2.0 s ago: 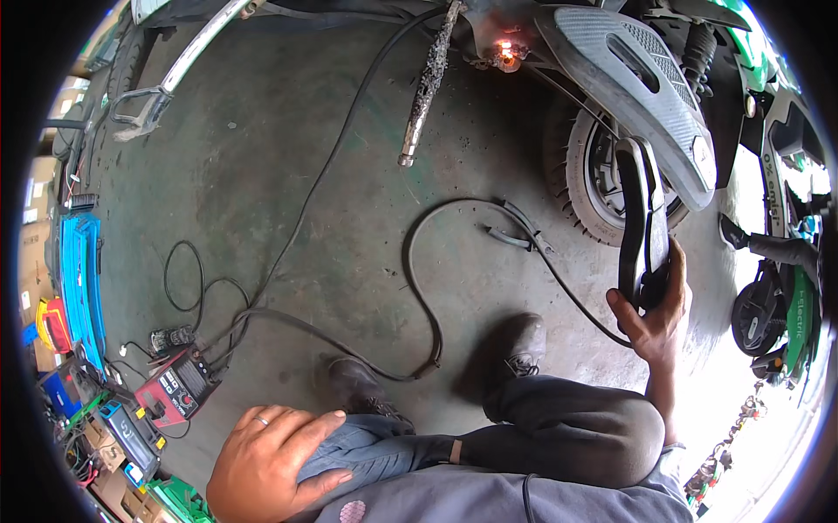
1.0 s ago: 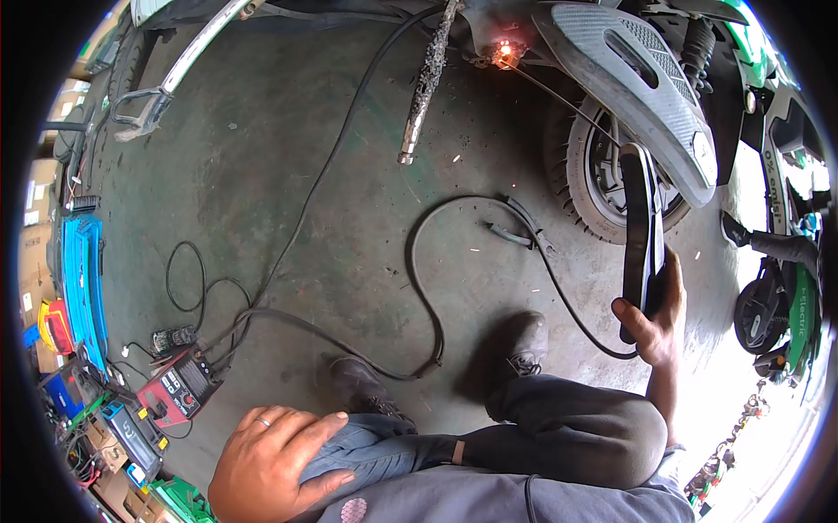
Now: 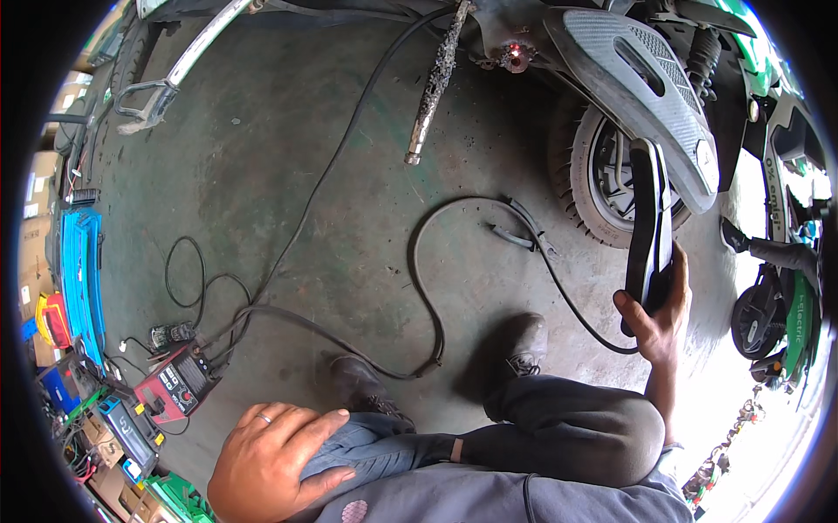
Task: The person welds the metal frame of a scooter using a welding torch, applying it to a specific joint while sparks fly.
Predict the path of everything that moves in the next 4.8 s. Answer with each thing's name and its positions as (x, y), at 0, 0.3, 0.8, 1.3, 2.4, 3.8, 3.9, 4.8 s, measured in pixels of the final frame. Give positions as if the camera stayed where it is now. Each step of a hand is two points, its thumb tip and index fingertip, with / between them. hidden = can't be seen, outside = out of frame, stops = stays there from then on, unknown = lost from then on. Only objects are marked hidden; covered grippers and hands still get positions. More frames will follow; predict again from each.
black welding electrode holder with rod: (649, 229) (648, 229) (645, 227) (644, 242) (598, 243) stops
right hand: (620, 295)/(659, 238) (618, 296)/(658, 236) (616, 294)/(659, 237) (632, 294)/(638, 250) (576, 300)/(614, 246) (573, 294)/(615, 244) stops

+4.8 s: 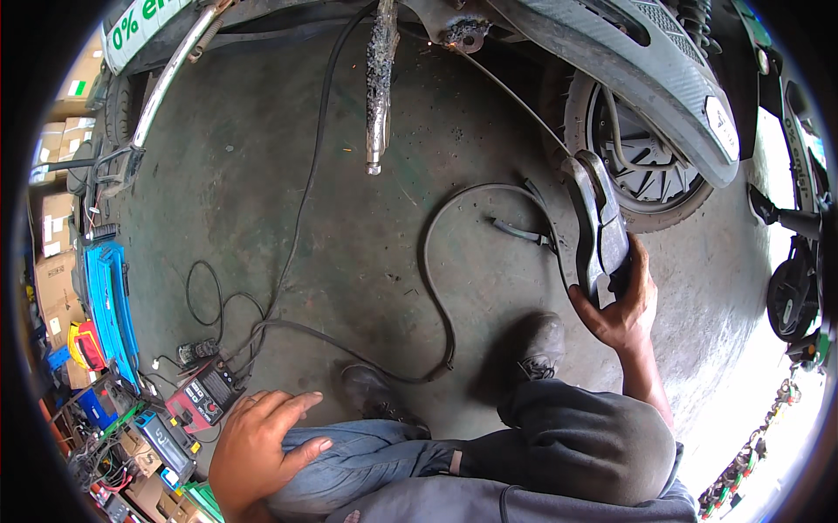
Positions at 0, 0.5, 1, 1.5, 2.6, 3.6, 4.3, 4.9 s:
black welding electrode holder with rod: (598, 229) (579, 240) (588, 231) (589, 228) (562, 265) (573, 250) (574, 242) (583, 235)
right hand: (577, 289)/(625, 229) (569, 290)/(611, 234) (577, 278)/(622, 227) (577, 276)/(624, 227) (624, 280)/(543, 284) (570, 324)/(589, 251) (558, 323)/(604, 233) (563, 307)/(611, 226)

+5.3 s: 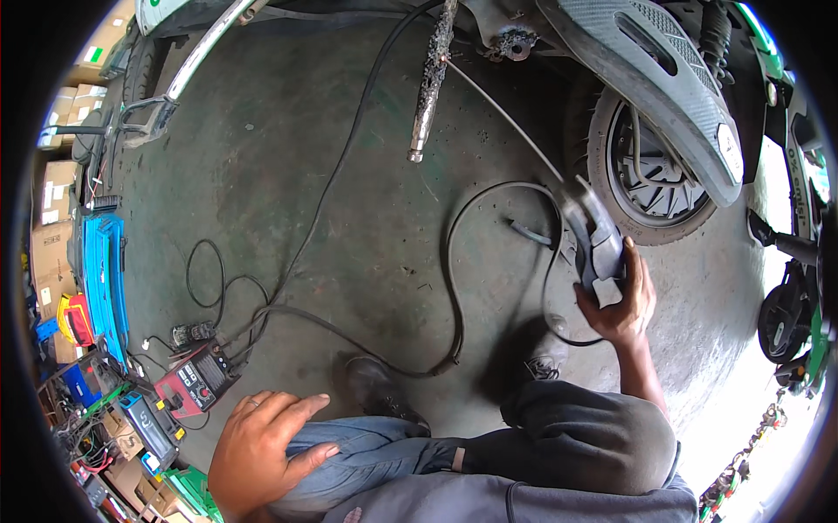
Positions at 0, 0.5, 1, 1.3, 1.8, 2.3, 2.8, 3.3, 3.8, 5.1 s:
black welding electrode holder with rod: (596, 245) (597, 250) (581, 260) (597, 227) (586, 263) (589, 254) (600, 260) (585, 251) (586, 258) (606, 233)
right hand: (588, 290)/(625, 238) (569, 303)/(624, 247) (567, 303)/(614, 251) (574, 286)/(624, 225) (600, 315)/(582, 253) (597, 316)/(593, 246) (609, 319)/(593, 256) (593, 316)/(589, 244) (591, 323)/(590, 249) (602, 308)/(621, 228)

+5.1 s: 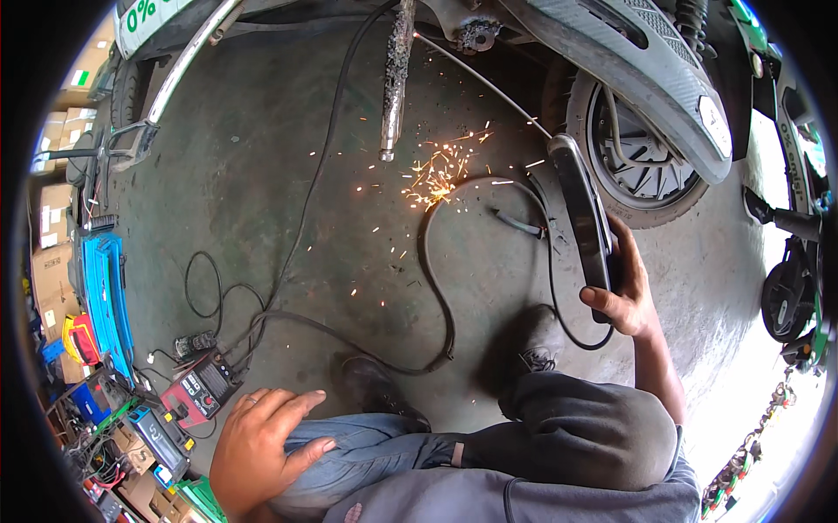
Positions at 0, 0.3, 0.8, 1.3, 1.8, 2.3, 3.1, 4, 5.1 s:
black welding electrode holder with rod: (584, 220) (573, 227) (567, 241) (576, 243) (568, 235) (580, 225) (566, 236) (590, 227) (575, 151)
right hand: (583, 295)/(601, 213) (577, 299)/(591, 218) (571, 314)/(584, 236) (579, 316)/(590, 238) (573, 309)/(589, 228) (580, 302)/(596, 221) (569, 312)/(590, 229) (591, 302)/(608, 221) (540, 230)/(593, 157)

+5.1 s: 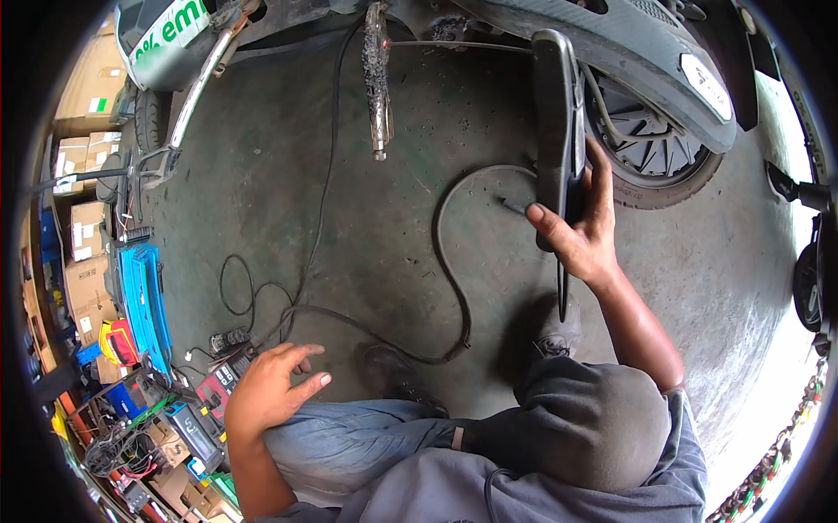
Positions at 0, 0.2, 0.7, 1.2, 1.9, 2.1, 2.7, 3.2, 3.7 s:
black welding electrode holder with rod: (559, 131) (549, 160) (557, 99) (517, 140) (476, 239) (480, 209) (467, 196) (462, 213) (554, 131)
left hand: (327, 383)/(317, 353) (330, 380)/(320, 350) (333, 382)/(324, 351) (335, 384)/(324, 351) (332, 391)/(321, 358) (332, 391)/(323, 358) (335, 395)/(325, 360) stops
right hand: (530, 212)/(583, 135) (525, 239)/(577, 155) (527, 177)/(582, 106) (538, 207)/(570, 134) (526, 268)/(528, 206) (530, 250)/(531, 184) (523, 234)/(519, 168) (522, 250)/(509, 185) (527, 226)/(577, 132)

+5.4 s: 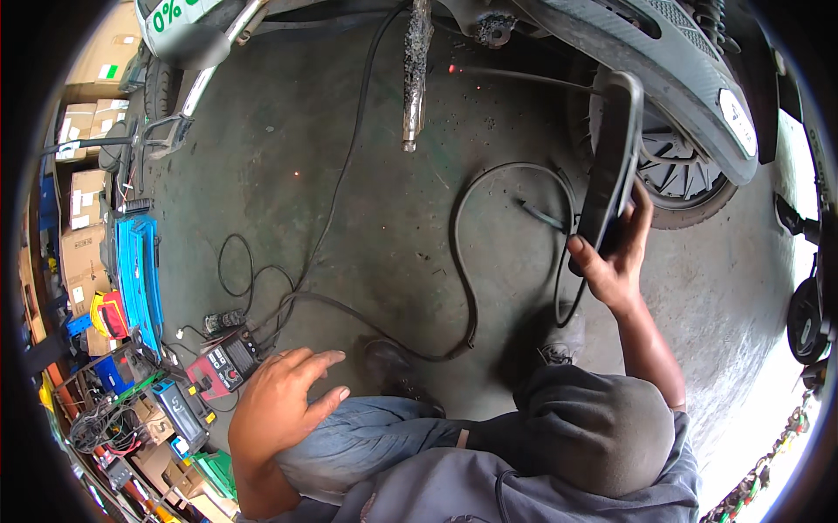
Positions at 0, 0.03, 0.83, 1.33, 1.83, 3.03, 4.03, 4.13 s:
black welding electrode holder with rod: (613, 166) (619, 168) (534, 177) (558, 178) (555, 197) (576, 218) (593, 216) (596, 213)
right hand: (581, 234)/(618, 174) (570, 243)/(633, 173) (544, 227)/(586, 173) (551, 222)/(611, 172) (550, 244)/(601, 194) (557, 285)/(589, 220) (565, 274)/(608, 219) (568, 268)/(614, 215)

